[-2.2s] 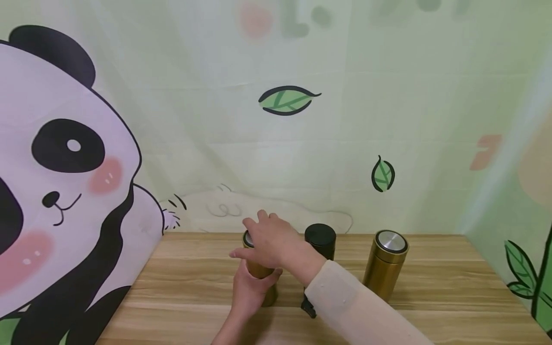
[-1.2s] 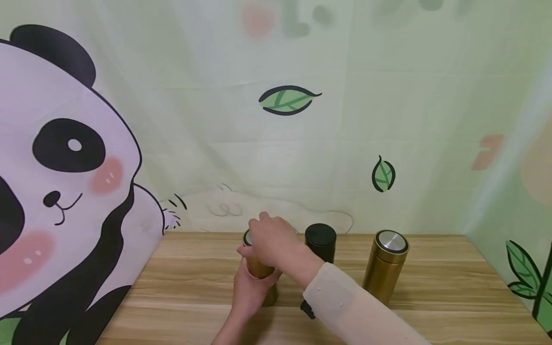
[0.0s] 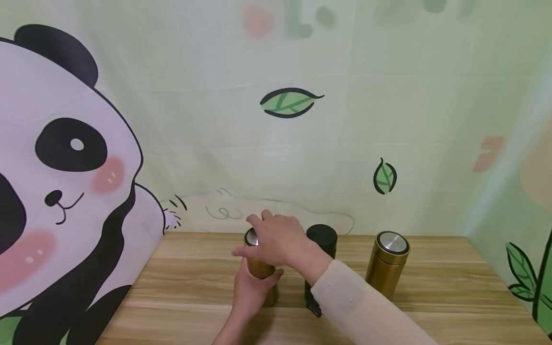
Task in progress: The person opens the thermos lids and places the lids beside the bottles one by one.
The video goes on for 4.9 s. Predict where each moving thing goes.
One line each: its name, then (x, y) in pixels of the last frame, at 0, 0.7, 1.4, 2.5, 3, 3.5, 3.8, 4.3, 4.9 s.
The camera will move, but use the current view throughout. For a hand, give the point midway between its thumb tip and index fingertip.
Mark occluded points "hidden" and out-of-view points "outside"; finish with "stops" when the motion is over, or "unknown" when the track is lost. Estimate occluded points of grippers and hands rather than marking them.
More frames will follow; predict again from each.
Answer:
right hand: (242, 232) (248, 237) (246, 239) (246, 241) (245, 234) (248, 240) stops

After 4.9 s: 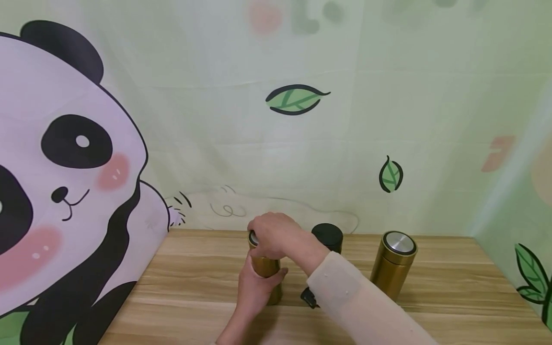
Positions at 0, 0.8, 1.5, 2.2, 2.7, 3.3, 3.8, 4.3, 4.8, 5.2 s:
right hand: (250, 239) (242, 230) (249, 238) (253, 241) (252, 239) (251, 238) (251, 239) (244, 233) (252, 237) (255, 235)

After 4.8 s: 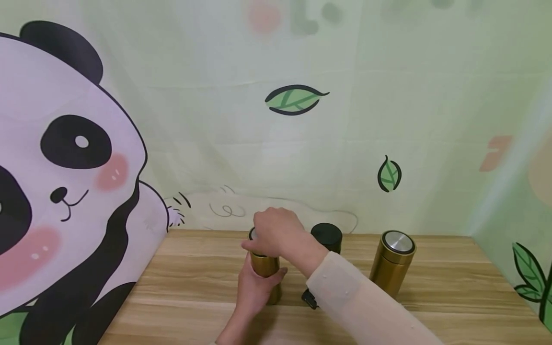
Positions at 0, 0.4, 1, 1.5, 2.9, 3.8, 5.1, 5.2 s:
gold thermos lid: (261, 238) (261, 238) (261, 238) (261, 237) (262, 231) (266, 227) (274, 220) (275, 220)
right hand: (252, 236) (254, 235) (252, 234) (249, 232) (250, 226) (253, 221) (261, 219) (263, 219)

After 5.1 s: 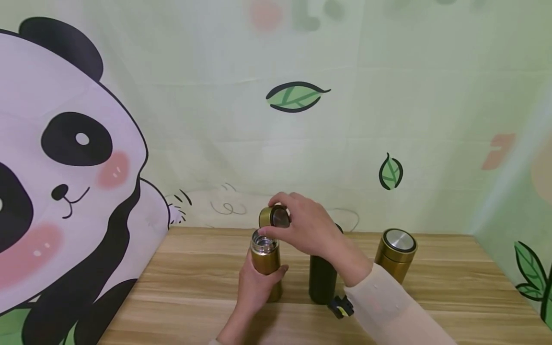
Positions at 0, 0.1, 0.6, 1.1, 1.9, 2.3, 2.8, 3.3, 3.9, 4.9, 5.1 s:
gold thermos lid: (274, 218) (276, 218) (282, 220) (288, 223) (290, 244) (289, 257) (287, 275) (286, 287) (287, 294) (278, 306) (278, 308)
left hand: (274, 248) (274, 248) (273, 246) (271, 249) (269, 249) (268, 250) (266, 253) stops
right hand: (262, 217) (264, 217) (273, 215) (278, 216) (281, 239) (280, 251) (280, 267) (279, 277) (281, 284) (275, 298) (275, 300)

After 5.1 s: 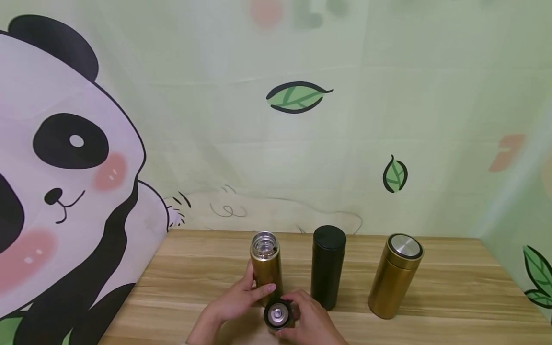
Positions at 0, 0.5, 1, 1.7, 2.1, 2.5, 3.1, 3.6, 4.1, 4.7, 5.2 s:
gold thermos lid: (279, 315) (275, 319) (274, 321) (273, 322) (273, 324) (274, 332) stops
left hand: (263, 256) (263, 257) (264, 257) (266, 259) (265, 260) (242, 257) (278, 281) (300, 272) (307, 257) (318, 248) (325, 246)
right hand: (275, 305) (273, 308) (271, 310) (271, 310) (275, 309) (301, 307) (336, 274) (345, 254) (335, 240) (322, 228) (310, 228)

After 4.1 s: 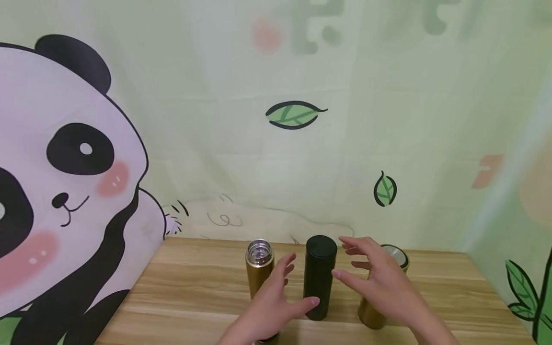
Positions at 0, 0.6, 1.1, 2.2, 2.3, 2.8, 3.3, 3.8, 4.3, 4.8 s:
left hand: (301, 264) (311, 256) (318, 255) (315, 249) (315, 248) (320, 251) stops
right hand: (327, 248) (315, 237) (303, 236) (303, 240) (302, 239) (300, 237) (300, 238) (301, 240) stops

